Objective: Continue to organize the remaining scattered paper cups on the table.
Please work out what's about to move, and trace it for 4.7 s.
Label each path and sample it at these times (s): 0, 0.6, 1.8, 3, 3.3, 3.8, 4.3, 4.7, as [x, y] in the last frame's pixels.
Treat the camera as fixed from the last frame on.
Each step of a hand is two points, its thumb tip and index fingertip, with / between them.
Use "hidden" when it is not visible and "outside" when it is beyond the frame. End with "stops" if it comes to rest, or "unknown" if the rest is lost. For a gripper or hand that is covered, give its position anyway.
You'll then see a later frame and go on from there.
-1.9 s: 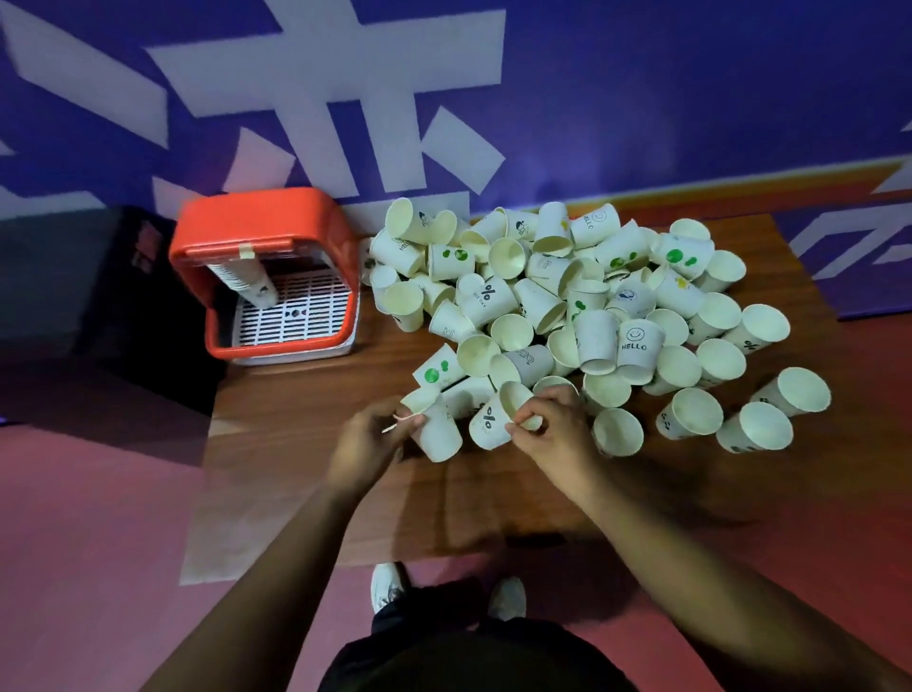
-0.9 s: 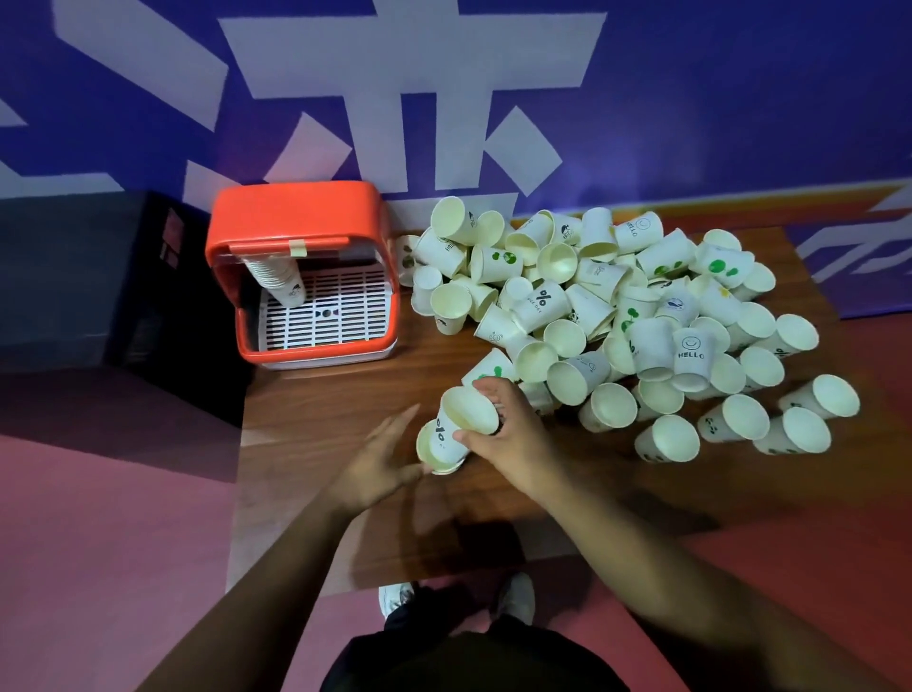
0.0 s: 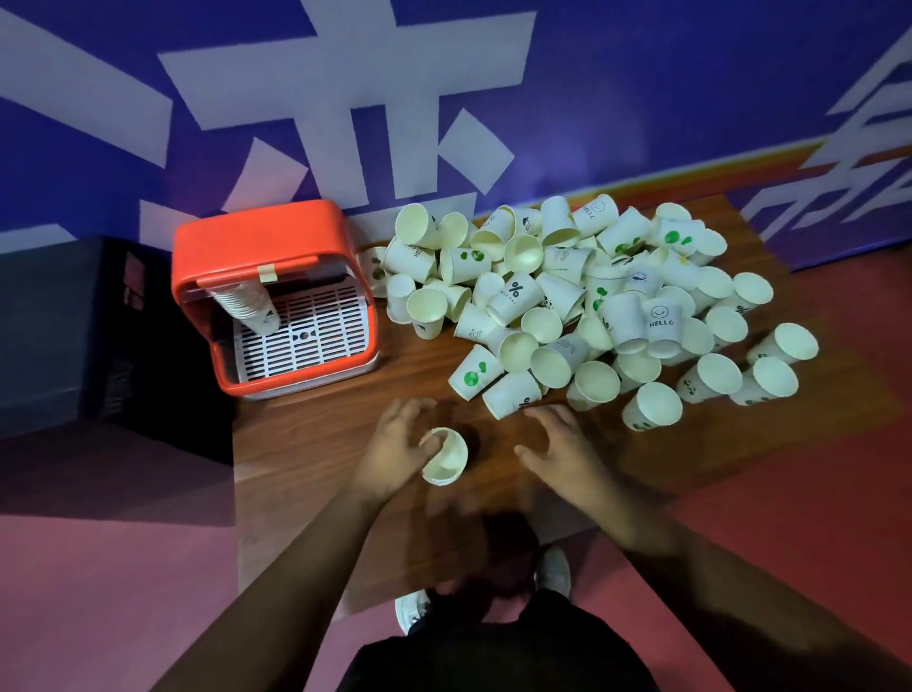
white paper cup: [593, 385] [593, 384] [443, 412] [446, 451] [437, 462] hidden hidden hidden
paper cup with green print: [653, 407] [652, 404] [556, 379] [469, 375] [461, 424] [458, 447] [471, 447] [501, 441]
white paper cup: [559, 360] [559, 360] [559, 360] [559, 360] [559, 360] [559, 360] [559, 360] [586, 439]
left hand: [444, 434]/[437, 406] [620, 410]/[603, 384] [474, 423]/[429, 381] [470, 473]/[443, 419] [462, 491]/[425, 431] [463, 492]/[435, 437] [482, 477]/[455, 430] [513, 466]/[493, 420]
right hand: [515, 448]/[525, 411] [671, 427]/[668, 409] [569, 392]/[585, 388] [488, 379]/[504, 380] [479, 434]/[497, 427] [482, 469]/[454, 409] [535, 447]/[529, 399] [598, 461]/[599, 417]

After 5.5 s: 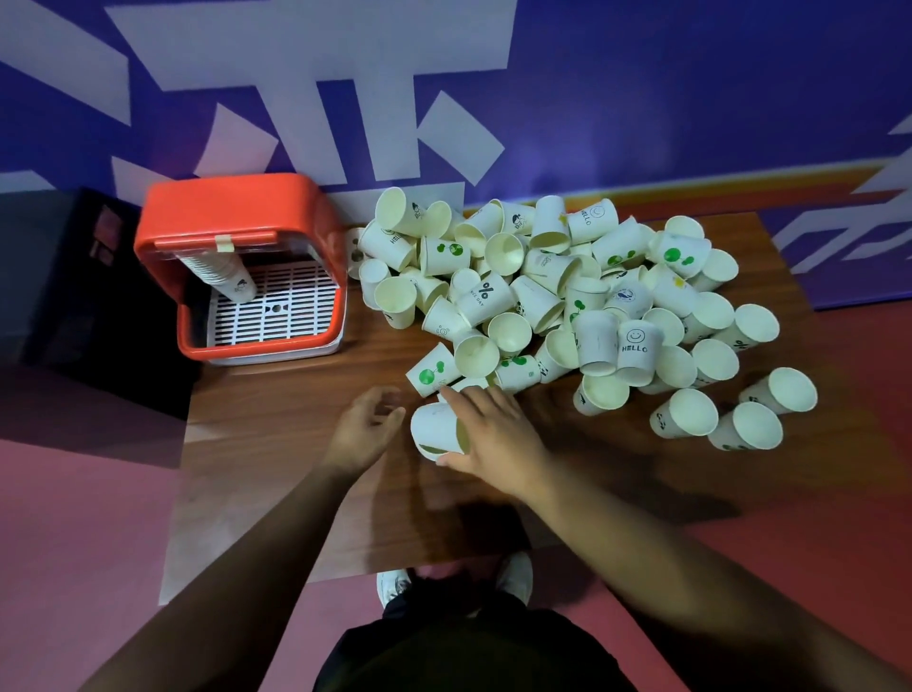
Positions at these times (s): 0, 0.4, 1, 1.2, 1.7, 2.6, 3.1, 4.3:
paper cup with green globe print: [433, 370] [433, 369] [427, 378] [399, 376] [422, 395] [442, 432] [446, 438] hidden
paper cup with percent sign: [467, 387] [467, 387] [467, 387] [467, 387] [467, 387] [477, 416] [483, 385] [449, 443]
paper cup with faint gray print: [476, 354] [476, 354] [476, 354] [476, 354] [476, 354] [476, 354] [476, 354] [392, 368]
paper cup with green print: [516, 374] [516, 374] [516, 374] [516, 374] [518, 359] [497, 359] [497, 359] [508, 372]
left hand: [402, 410]/[401, 397] [423, 373]/[413, 357] [426, 396]/[416, 363] [403, 387]/[382, 347] [424, 422]/[409, 361] [446, 459]/[439, 403] [423, 426]/[410, 392] [395, 380]/[371, 379]
right hand: [438, 465]/[447, 390] [441, 462]/[450, 385] [438, 448]/[440, 388] [431, 458]/[439, 388] [466, 387]/[468, 362] [485, 444]/[492, 408] [488, 401]/[509, 359] [498, 384]/[523, 373]

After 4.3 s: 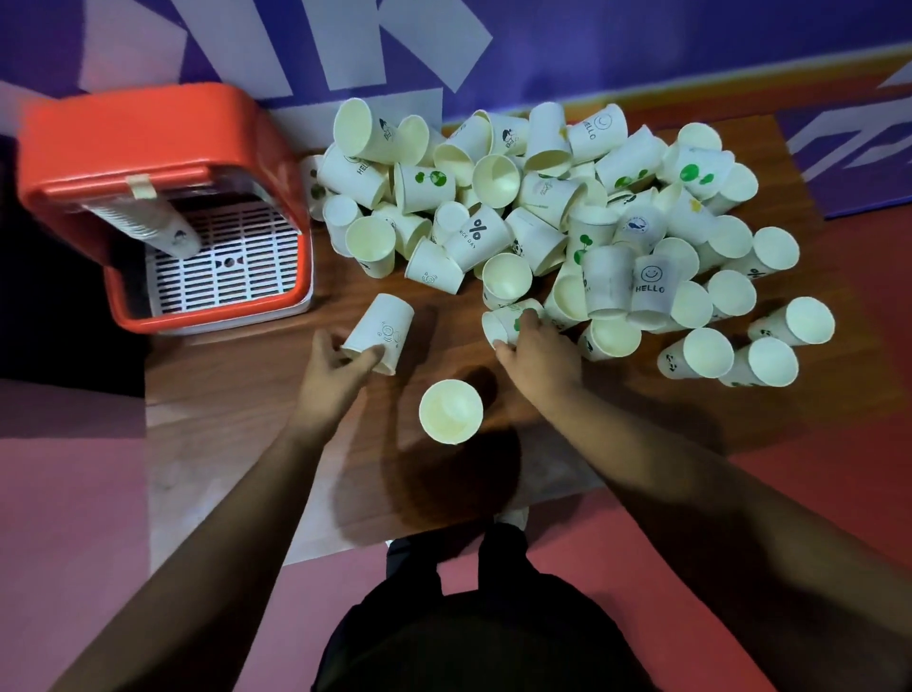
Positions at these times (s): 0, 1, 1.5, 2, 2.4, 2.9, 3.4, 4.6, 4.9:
paper cup with faint gray print: [379, 332] [458, 418] [454, 456] hidden hidden hidden hidden hidden hidden
paper cup with green print: [510, 324] [515, 335] [452, 401] [459, 416] [460, 419] [460, 419] hidden hidden hidden
white paper cup: [607, 281] [607, 281] [607, 281] [607, 281] [607, 281] [607, 281] [612, 277] [449, 403] [449, 423]
HELLO smiley paper cup: [653, 291] [653, 291] [653, 291] [653, 291] [653, 291] [657, 282] [650, 287] [522, 346] [489, 377]
left hand: [383, 346]/[354, 344] [487, 453]/[469, 366] [452, 444]/[433, 369] [461, 448]/[448, 383] [445, 393]/[436, 355] [583, 286]/[564, 287] [633, 266]/[593, 256] [466, 438]/[438, 373] [480, 457]/[441, 379]
right hand: [500, 339]/[527, 324] [550, 345]/[562, 353] [486, 398]/[478, 381] [479, 437]/[482, 377] [531, 383]/[536, 353] [663, 287]/[689, 281] [662, 279]/[688, 278] [533, 362]/[547, 319] [502, 411]/[509, 346]

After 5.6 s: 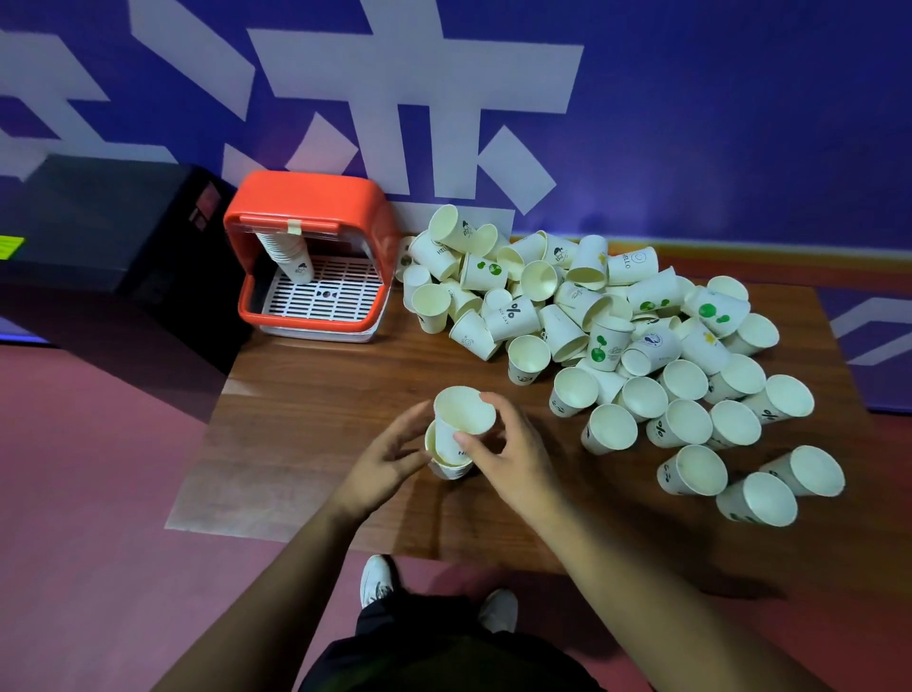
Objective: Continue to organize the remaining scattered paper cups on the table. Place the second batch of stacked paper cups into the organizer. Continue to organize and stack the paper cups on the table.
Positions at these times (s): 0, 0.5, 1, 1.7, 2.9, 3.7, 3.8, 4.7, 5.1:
stack of nested paper cups: hidden [449, 453] [411, 388] [297, 265] [324, 263] stops
white paper cup: [432, 307] [432, 307] [432, 307] [432, 307] [432, 307] [432, 307] [432, 307] [424, 355] [436, 409]
left hand: [430, 452]/[430, 407] [436, 453]/[433, 416] [391, 390]/[390, 360] [279, 288]/[280, 263] [308, 260]/[308, 261] [338, 298]/[340, 297] [372, 305]/[372, 301] [421, 380]/[411, 368] [429, 418]/[422, 407]
right hand: [458, 435]/[481, 393] [447, 471]/[463, 411] [399, 410]/[424, 368] [282, 281]/[303, 251] [324, 268]/[338, 267] [404, 309]/[411, 294] [441, 316]/[450, 301] [514, 337]/[528, 309] [518, 323]/[520, 303]

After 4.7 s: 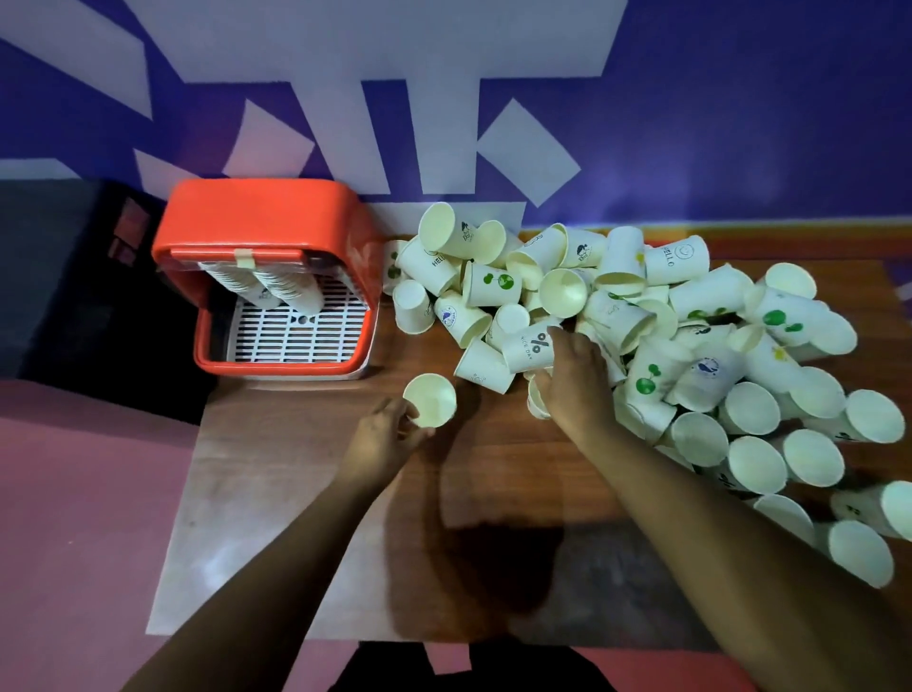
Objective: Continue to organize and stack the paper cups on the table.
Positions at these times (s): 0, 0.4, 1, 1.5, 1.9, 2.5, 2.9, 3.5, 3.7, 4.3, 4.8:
white paper cup: [429, 401] [450, 466] [471, 454] [488, 474] hidden hidden hidden hidden hidden hidden hidden
paper cup with percent sign: [532, 345] [516, 355] [555, 435] [523, 460] [508, 485] [514, 490] [514, 490] hidden hidden hidden hidden
paper cup with black print: [540, 398] [540, 398] [540, 398] [540, 398] [540, 398] [545, 412] [528, 416] [452, 443] [467, 470] [512, 518] [518, 504]
paper cup with black print: [662, 476] [662, 476] [662, 476] [662, 476] [662, 476] [657, 474] [642, 479] [512, 498] [508, 506] hidden hidden
left hand: [429, 436]/[415, 422] [443, 482]/[433, 467] [480, 488]/[459, 451] [484, 509]/[481, 439] [495, 509]/[505, 458] [524, 437]/[530, 409] [522, 440]/[516, 430] [455, 465]/[438, 400] [471, 499]/[462, 415] [504, 554]/[516, 481] [520, 507]/[501, 435]
right hand: [539, 373]/[554, 335] [547, 367]/[547, 340] [565, 439]/[579, 448] [519, 486]/[538, 423] [502, 520]/[515, 446] [639, 504]/[646, 494] [653, 506]/[666, 512] [495, 537]/[516, 457] [496, 547]/[521, 461] [610, 468]/[623, 447] [614, 474]/[619, 469]

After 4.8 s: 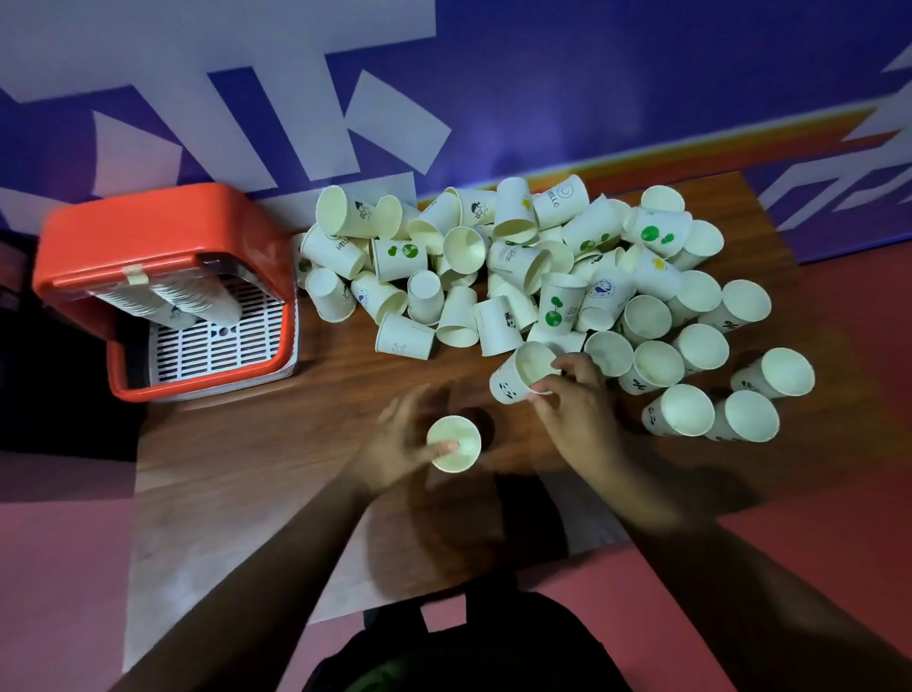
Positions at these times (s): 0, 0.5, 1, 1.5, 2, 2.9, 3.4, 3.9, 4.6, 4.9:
paper cup with black print: [522, 372] [486, 415] [455, 417] [401, 447] [404, 471] hidden hidden hidden hidden hidden
paper cup with faint gray print: [405, 337] [405, 337] [409, 340] [347, 353] [404, 420] [468, 406] [469, 402] hidden hidden hidden
white paper cup: [607, 354] [607, 354] [607, 354] [607, 354] [607, 354] [583, 358] [501, 375] [470, 407] [474, 417] [474, 417]
paper cup with black print: [497, 325] [497, 325] [497, 325] [497, 325] [497, 325] [497, 325] [497, 325] [497, 325] [445, 354] [461, 420]
paper cup with cartoon print: [560, 341] [560, 341] [560, 341] [560, 341] [560, 341] [560, 341] [560, 341] [560, 341] [509, 394] [522, 396]
left hand: [456, 447]/[432, 391] [389, 352]/[385, 350] [392, 350]/[391, 354] [334, 368]/[339, 369] [399, 447]/[396, 444] [467, 443]/[462, 418] [446, 330]/[424, 313] [456, 331]/[430, 310] [442, 364]/[420, 336] [476, 441]/[473, 384]
right hand: [534, 398]/[537, 392] [475, 445]/[487, 431] [448, 450]/[463, 388] [403, 500]/[410, 426] [515, 406]/[544, 378] [583, 359]/[582, 369] [498, 409]/[502, 409] [462, 444]/[471, 390] [531, 415]/[530, 415] [547, 416]/[547, 413]

